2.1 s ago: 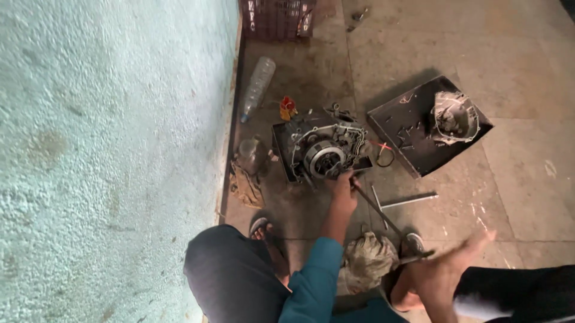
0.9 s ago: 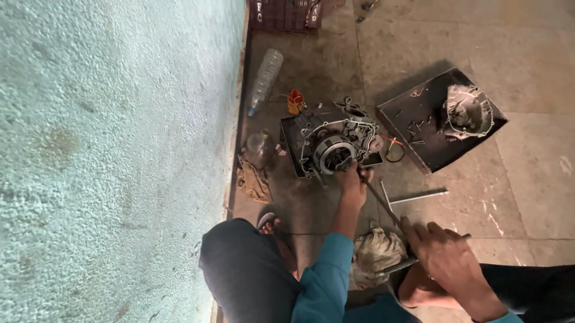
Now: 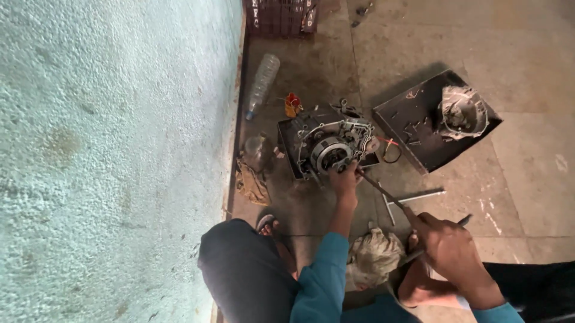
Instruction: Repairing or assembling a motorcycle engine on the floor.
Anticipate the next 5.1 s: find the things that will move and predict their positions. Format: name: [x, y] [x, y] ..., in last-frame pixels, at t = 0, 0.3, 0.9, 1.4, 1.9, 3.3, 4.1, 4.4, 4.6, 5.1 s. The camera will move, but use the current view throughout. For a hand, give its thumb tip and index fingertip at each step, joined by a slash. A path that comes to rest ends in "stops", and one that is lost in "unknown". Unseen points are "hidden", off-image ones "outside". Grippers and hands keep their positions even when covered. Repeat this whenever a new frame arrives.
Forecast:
long dark T-handle wrench: [398, 205] [389, 222] [359, 236] [350, 229] stops
left hand: [355, 161]/[348, 161] [349, 169]/[338, 168] [346, 168]/[335, 157] [344, 171]/[342, 159] [337, 160]/[333, 160] [341, 157]/[331, 160] [341, 155]/[339, 168] [322, 163]/[331, 166] [329, 173]/[325, 175] [319, 186]/[317, 184]
right hand: [421, 239]/[404, 203] [423, 264]/[413, 235] [386, 240]/[387, 243] [351, 174]/[350, 170] [340, 171]/[337, 170] [340, 163]/[340, 159] [343, 163]/[342, 157] [351, 161]/[353, 159] [340, 163]/[344, 160] [350, 149]/[352, 144]

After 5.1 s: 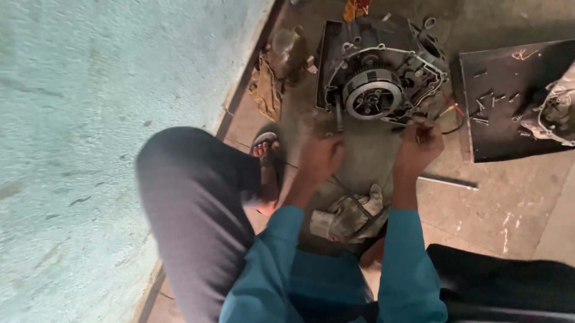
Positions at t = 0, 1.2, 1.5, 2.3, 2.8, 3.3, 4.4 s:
small square metal clutch plate: hidden [400, 174] [433, 203] [452, 238] [442, 217] [494, 181] [505, 165]
dirty beige rag: [350, 218] [350, 218] [350, 218] [350, 218] [350, 218] [350, 218] [368, 240]
left hand: [342, 149]/[342, 145] [373, 171]/[374, 169] [403, 190]/[406, 179] [410, 210]/[421, 196] [411, 194]/[405, 192] [351, 229]/[351, 218] [367, 224]/[363, 222]
right hand: [406, 122]/[412, 118] [381, 173]/[379, 168] [399, 191]/[395, 186] [416, 210]/[422, 207] [418, 211]/[410, 205] [476, 175]/[475, 176] [383, 223]/[377, 214]

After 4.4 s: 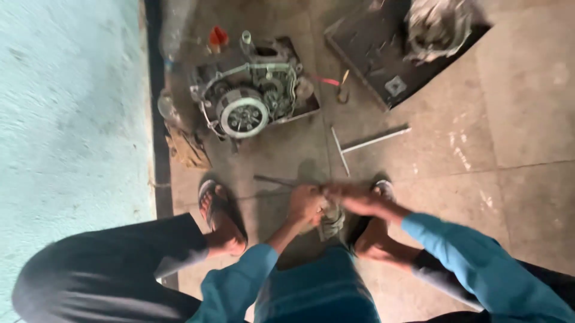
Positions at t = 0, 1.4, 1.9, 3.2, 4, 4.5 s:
dirty beige rag: [327, 215] [258, 260] [263, 257] stops
left hand: [319, 202]/[317, 202] [280, 220]/[284, 216] [218, 184]/[218, 175] [223, 186]/[223, 177] [232, 188]/[229, 175] [233, 187]/[231, 176]
right hand: [330, 193]/[324, 188] [240, 132]/[250, 133] [239, 132]/[246, 126] [260, 141]/[254, 127] [259, 141]/[257, 130] [255, 139]/[265, 135]

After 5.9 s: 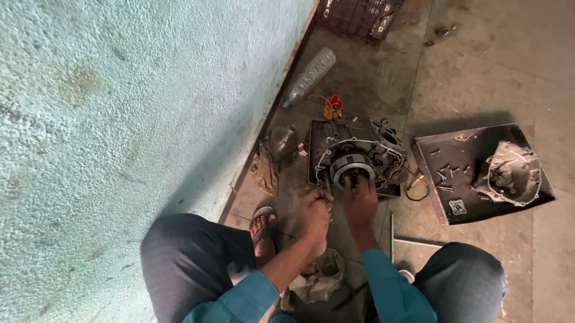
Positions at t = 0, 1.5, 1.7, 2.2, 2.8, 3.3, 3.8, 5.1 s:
round clutch assembly: [352, 172] [352, 172] [352, 172] [352, 172] [352, 172] [359, 166] [356, 163] [357, 187]
left hand: [327, 204]/[332, 203] [330, 203]/[335, 199] [330, 202]/[335, 199] [327, 203]/[332, 199] [333, 200]/[336, 195] [345, 180]/[347, 147] [347, 167]/[346, 142] [351, 190]/[344, 167]
right hand: [349, 181]/[359, 177] [353, 184]/[361, 177] [351, 177]/[359, 178] [350, 185]/[351, 171] [372, 200]/[374, 197] [360, 184]/[365, 183] [354, 175]/[364, 187] [368, 194]/[372, 197]

